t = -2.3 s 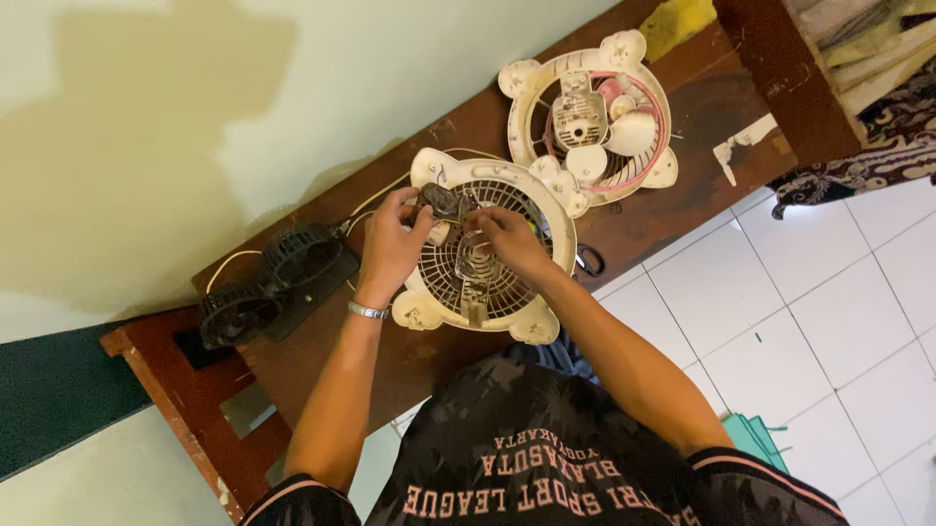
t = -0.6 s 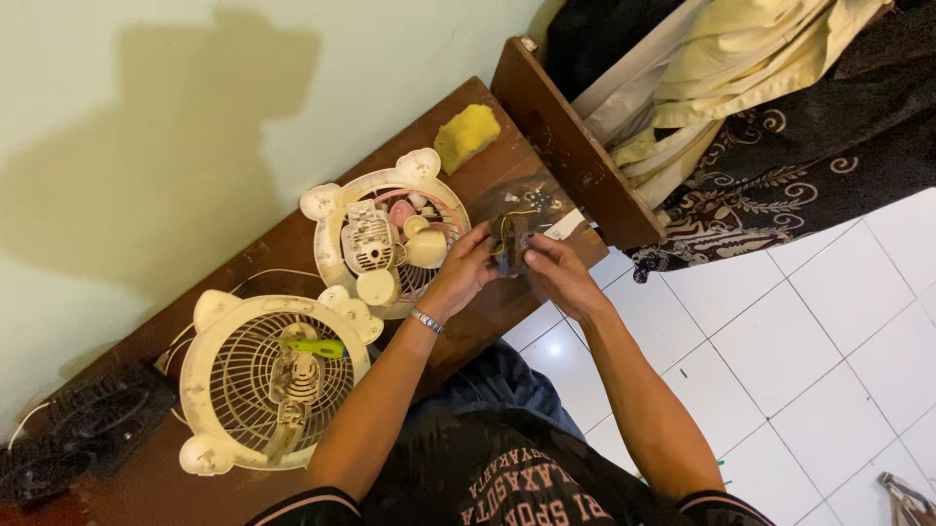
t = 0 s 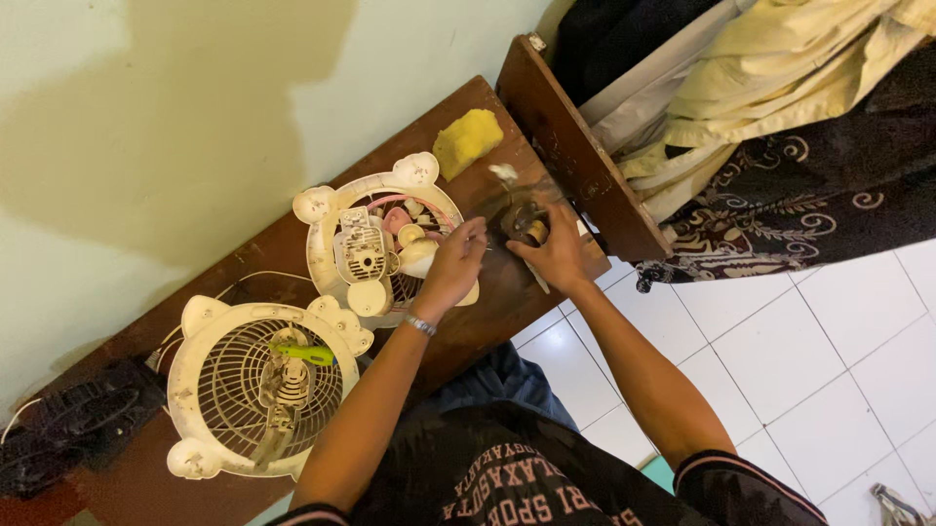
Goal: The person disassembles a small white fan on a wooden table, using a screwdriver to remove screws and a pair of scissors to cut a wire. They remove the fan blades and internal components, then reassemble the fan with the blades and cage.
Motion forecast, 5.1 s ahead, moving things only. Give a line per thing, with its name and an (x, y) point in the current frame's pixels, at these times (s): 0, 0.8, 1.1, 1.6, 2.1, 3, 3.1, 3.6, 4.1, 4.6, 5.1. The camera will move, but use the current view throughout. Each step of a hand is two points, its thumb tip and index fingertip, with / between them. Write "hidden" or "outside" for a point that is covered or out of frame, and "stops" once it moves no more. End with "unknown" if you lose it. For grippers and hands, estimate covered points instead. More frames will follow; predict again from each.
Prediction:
small dark metal fan motor: (525, 224) (510, 213) (507, 213) (517, 215) stops
white fan housing with round grille: (266, 389) (266, 389) (266, 389) (266, 389) (247, 391) (302, 361) (304, 361) (279, 375) (261, 383) stops
left hand: (482, 239)/(483, 223) (376, 262)/(382, 248) (360, 274)/(367, 261) (306, 327)/(313, 311) (165, 428)/(172, 413) (280, 442)/(268, 427) (279, 440)/(271, 426) (176, 467)/(163, 462) (250, 426)/(244, 427) (255, 428)/(247, 428) (247, 435)/(237, 431)
right hand: (511, 245)/(537, 206) (497, 233)/(522, 191) (491, 235)/(523, 189) (460, 270)/(470, 236) (341, 372)/(335, 341) (271, 420)/(277, 404) (277, 399)/(286, 380) (287, 397)/(286, 389) (274, 415)/(278, 407) (294, 382)/(302, 379) (290, 387)/(290, 378)

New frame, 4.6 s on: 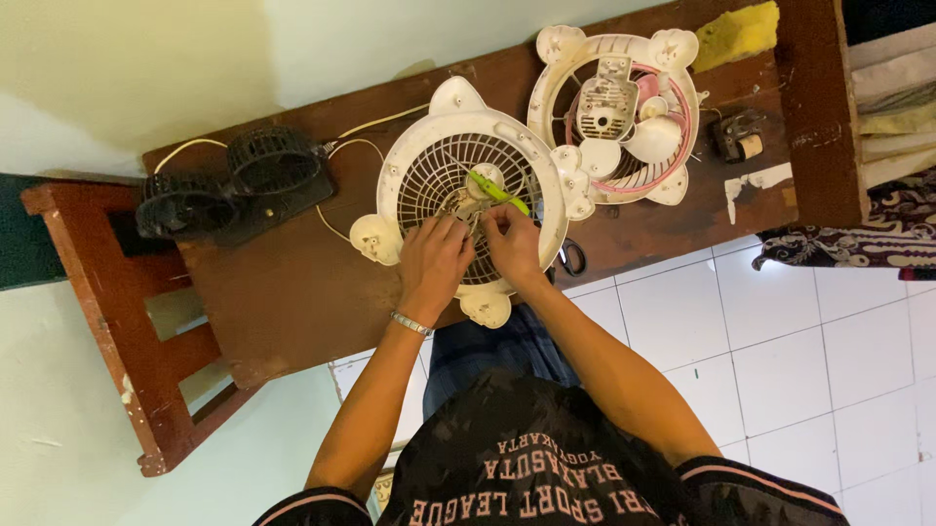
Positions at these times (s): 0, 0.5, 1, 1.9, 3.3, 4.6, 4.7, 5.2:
cream power cord: (331, 228) (331, 228) (331, 228) (331, 228) (331, 228) (331, 228) (342, 249) (336, 253)
left hand: (470, 239)/(464, 235) (463, 241)/(455, 235) (468, 227)/(459, 229) (479, 225)/(468, 227) (441, 191)/(434, 196) (425, 263)/(421, 241) (427, 265)/(425, 245) (420, 260)/(420, 245)
right hand: (485, 216)/(488, 217) (477, 220)/(473, 214) (478, 217)/(478, 212) (487, 208)/(486, 197) (493, 229)/(486, 221) (568, 234)/(593, 222) (566, 240)/(585, 238) (531, 245)/(525, 244)

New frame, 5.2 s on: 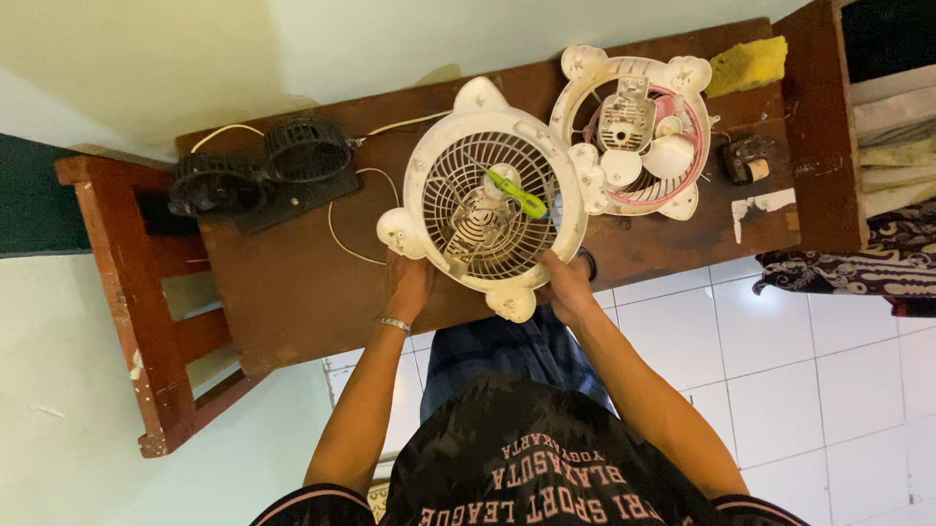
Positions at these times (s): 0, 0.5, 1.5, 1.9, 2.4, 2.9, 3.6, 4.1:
white fan housing with round grille: (493, 200) (541, 160) (514, 169) (504, 180) (509, 192) (511, 190) (506, 187) (504, 187)
green-handled screwdriver: (515, 193) (515, 193) (515, 193) (515, 193) (515, 193) (516, 168) (525, 181) (625, 139)
left hand: (431, 262)/(432, 248) (406, 246)/(403, 243) (438, 228)/(441, 217) (443, 227)/(457, 230) (448, 236)/(456, 241) (451, 233)/(454, 230) (439, 225)/(446, 215) (429, 226)/(445, 213)
right hand: (541, 253)/(534, 252) (586, 231)/(580, 227) (558, 227)/(551, 232) (549, 235)/(542, 234) (480, 192)/(483, 178) (515, 179)/(522, 188) (524, 212)/(530, 213) (551, 241)/(542, 239)

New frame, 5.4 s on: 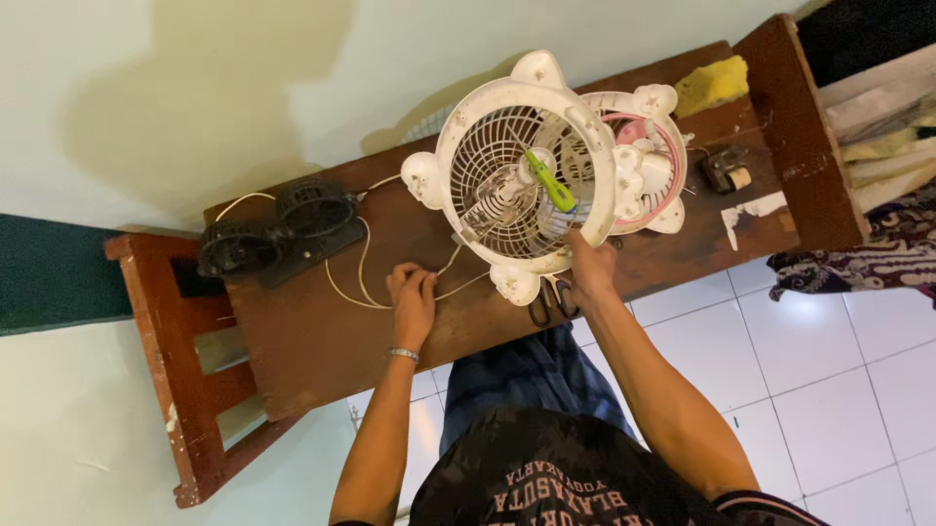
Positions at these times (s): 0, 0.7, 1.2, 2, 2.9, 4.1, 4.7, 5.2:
white fan housing with round grille: (525, 175) (561, 179) (597, 173) (481, 247) (483, 236) (444, 229) (453, 229) (488, 214)
white fan housing with pink ring and loose parts: (623, 162) (623, 162) (623, 162) (623, 162) (623, 162) (623, 162) (597, 167) (596, 171)
green-handled screwdriver: (548, 180) (548, 180) (548, 180) (548, 180) (531, 214) (608, 260) (614, 273) (614, 273)
cream power cord: (369, 304) (345, 316) (330, 315) stops
left hand: (432, 276)/(431, 277) (385, 301)/(385, 298) (359, 295)/(355, 295) (422, 268)/(429, 261) (423, 273)/(428, 263) (401, 285)/(407, 273) (410, 288)/(416, 274) (435, 269)/(443, 258)
right hand: (568, 234)/(567, 230) (597, 239)/(597, 232) (636, 235)/(635, 230) (552, 251)/(552, 246) (518, 237)/(523, 227) (600, 270)/(620, 250) (637, 216)/(639, 216) (633, 208)/(638, 212)

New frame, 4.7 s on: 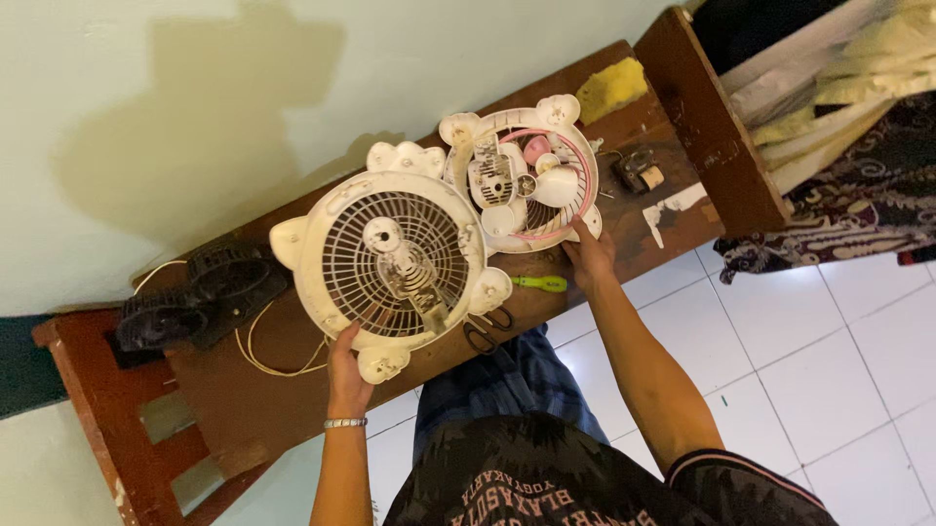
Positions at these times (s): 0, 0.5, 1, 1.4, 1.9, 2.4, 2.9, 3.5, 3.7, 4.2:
white fan housing with round grille: (390, 260) (422, 241) (434, 231) (436, 230) (379, 230) (393, 234) (495, 227) (469, 228) (448, 237) (407, 263)
white fan housing with pink ring and loose parts: (522, 180) (521, 184) (524, 184) (533, 187) (549, 179) (594, 166) (525, 209) (514, 215) (486, 227) (439, 256)
left hand: (354, 327)/(360, 311) (375, 305)/(384, 291) (378, 286)/(388, 273) (368, 280)/(383, 272) (311, 289)/(324, 277) (331, 280)/(343, 274) (419, 244)/(430, 241) (398, 254)/(404, 243) (371, 270)/(383, 260) (340, 307)/(351, 296)
right hand: (576, 219)/(580, 217) (572, 210)/(580, 213) (579, 208)/(575, 208) (581, 213)/(575, 208) (603, 212)/(597, 208) (665, 209)/(653, 201) (595, 236)/(586, 228) (563, 236)/(572, 216) (534, 244)/(543, 218) (482, 237)/(471, 227)

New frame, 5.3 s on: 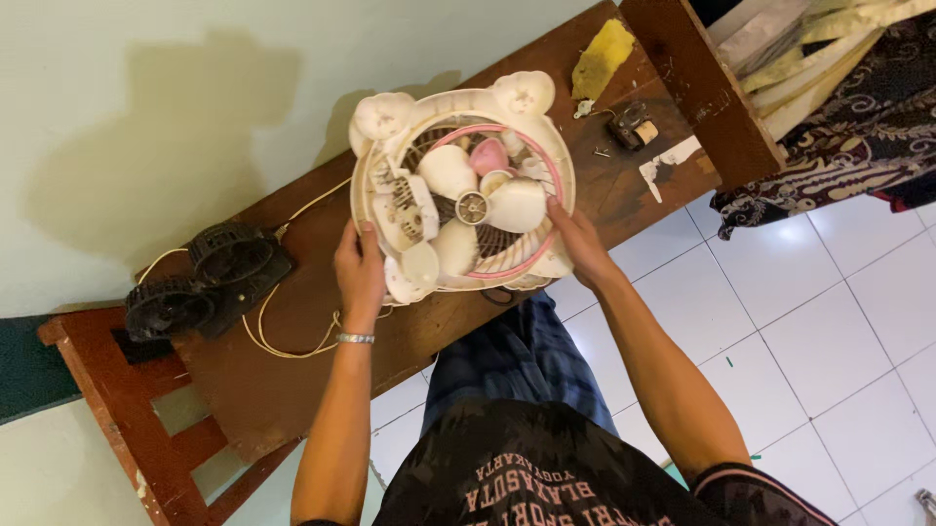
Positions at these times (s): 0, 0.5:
white fan housing with round grille: (462, 209) (583, 227)
white fan housing with pink ring and loose parts: (464, 193) (586, 216)
left hand: (369, 226)/(368, 212) (492, 214)/(483, 197)
right hand: (554, 202)/(536, 206) (677, 247)/(647, 242)

